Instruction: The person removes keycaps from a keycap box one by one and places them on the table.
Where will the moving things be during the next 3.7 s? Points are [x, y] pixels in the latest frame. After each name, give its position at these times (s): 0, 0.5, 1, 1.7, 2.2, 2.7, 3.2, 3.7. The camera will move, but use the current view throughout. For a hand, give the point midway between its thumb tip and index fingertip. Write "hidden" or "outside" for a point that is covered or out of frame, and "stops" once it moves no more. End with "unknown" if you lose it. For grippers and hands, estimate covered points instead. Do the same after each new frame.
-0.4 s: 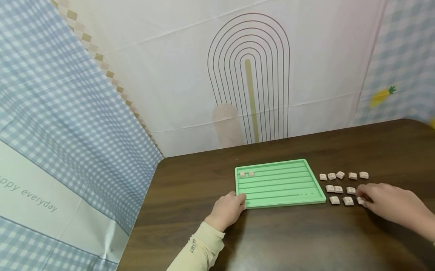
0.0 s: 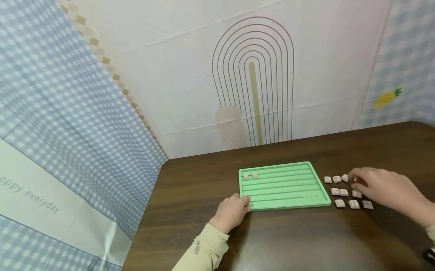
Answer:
pale pink keycap: [255, 176] [255, 176] [254, 176] [293, 166] [377, 200] [377, 202] stops
right hand: [347, 185] [268, 173] [255, 176] [292, 167] [377, 201] [354, 191] [259, 175] [247, 175]

